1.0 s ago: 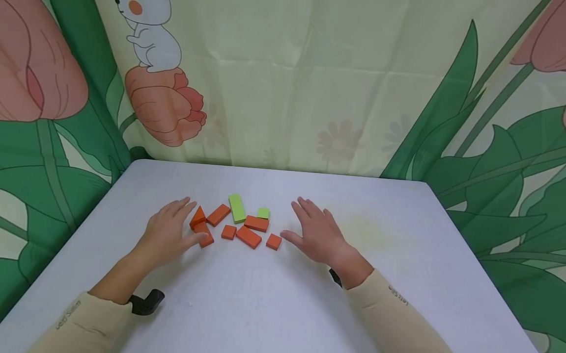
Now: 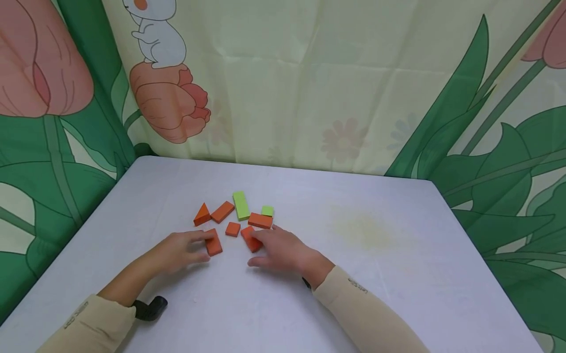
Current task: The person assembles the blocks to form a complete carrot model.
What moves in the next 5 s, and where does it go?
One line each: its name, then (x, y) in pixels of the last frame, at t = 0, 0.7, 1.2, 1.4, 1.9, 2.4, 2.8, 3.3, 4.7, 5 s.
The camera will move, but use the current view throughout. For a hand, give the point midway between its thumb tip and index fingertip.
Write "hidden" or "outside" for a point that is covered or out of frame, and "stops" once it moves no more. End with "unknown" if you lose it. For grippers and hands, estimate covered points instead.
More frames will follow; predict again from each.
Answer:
orange rectangular block: (213, 242) (218, 252) (227, 260) (229, 260) (241, 259) stops
orange rectangular block: (251, 239) (248, 250) (244, 261) (243, 261) (255, 260) stops
orange rectangular block: (223, 212) (223, 212) (223, 212) (223, 212) (223, 212) (223, 212) (223, 212) (224, 211) (214, 245) (218, 252)
left hand: (215, 248) (219, 252) (228, 259) (230, 258) (243, 259) (237, 239) (228, 209) (228, 213) (217, 248) (221, 254)
right hand: (252, 250) (250, 249) (249, 261) (249, 260) (260, 260) stops

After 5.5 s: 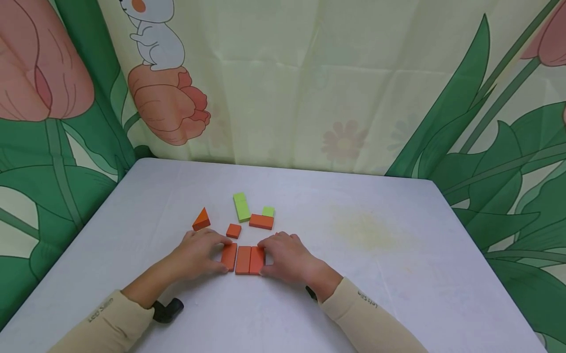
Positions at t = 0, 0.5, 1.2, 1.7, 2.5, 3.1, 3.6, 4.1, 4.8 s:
small orange square block: hidden hidden (281, 234) (289, 224) stops
left hand: (231, 259) (233, 262) (233, 262) (232, 262) (232, 262) (232, 262) (232, 262) (231, 247) (227, 229)
right hand: (261, 261) (262, 260) (263, 259) (271, 246) (269, 238) (269, 240) (271, 244) (272, 246) (264, 250)

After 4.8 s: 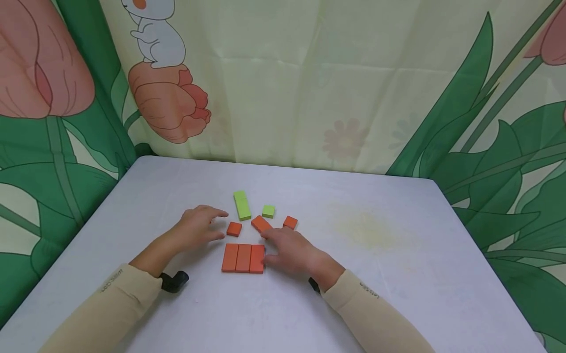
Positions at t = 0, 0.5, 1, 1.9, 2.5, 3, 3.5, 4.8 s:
small orange square block: (234, 228) (234, 229) (224, 217) stops
green rectangular block: (243, 208) (243, 208) (243, 208) (244, 210) (243, 212) (245, 218) (245, 226) (247, 237)
left hand: (227, 227) (236, 230) (227, 218) (244, 207) (244, 211) (244, 216) (240, 225) (244, 239)

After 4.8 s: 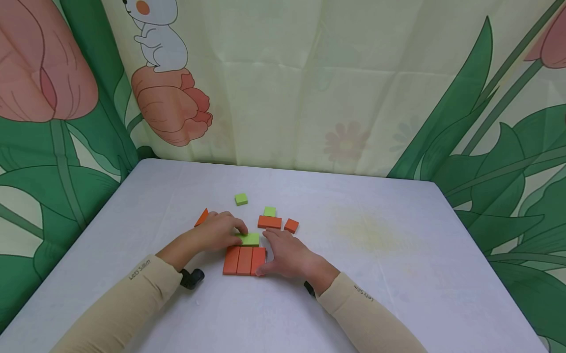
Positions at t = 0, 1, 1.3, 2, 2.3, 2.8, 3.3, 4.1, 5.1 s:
small green square block: (241, 199) (241, 199) (241, 199) (241, 199) (241, 199) (243, 199) (243, 200) (247, 217) (238, 228)
left hand: (246, 241) (245, 240) (242, 244) (240, 236) (243, 209) (247, 195) (245, 200) (251, 220) (242, 229)

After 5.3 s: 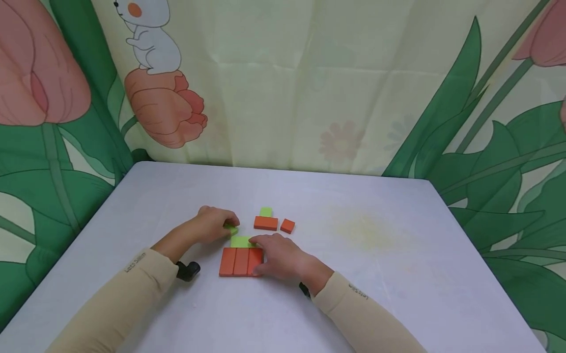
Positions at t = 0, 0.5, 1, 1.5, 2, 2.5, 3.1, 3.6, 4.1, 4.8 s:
left hand: (237, 231) (236, 235) (236, 234) (231, 244) stops
right hand: (253, 258) (254, 257) (253, 257) (253, 257) (253, 248) (253, 249) (262, 228) (267, 216) (269, 210) (271, 208)

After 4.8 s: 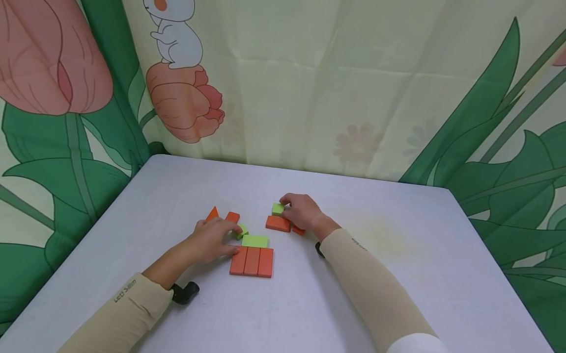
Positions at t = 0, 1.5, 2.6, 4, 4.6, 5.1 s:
small green square block: (278, 209) (276, 234) (273, 233) stops
right hand: (284, 208) (283, 238) (280, 238) (271, 247) (264, 253) (263, 253)

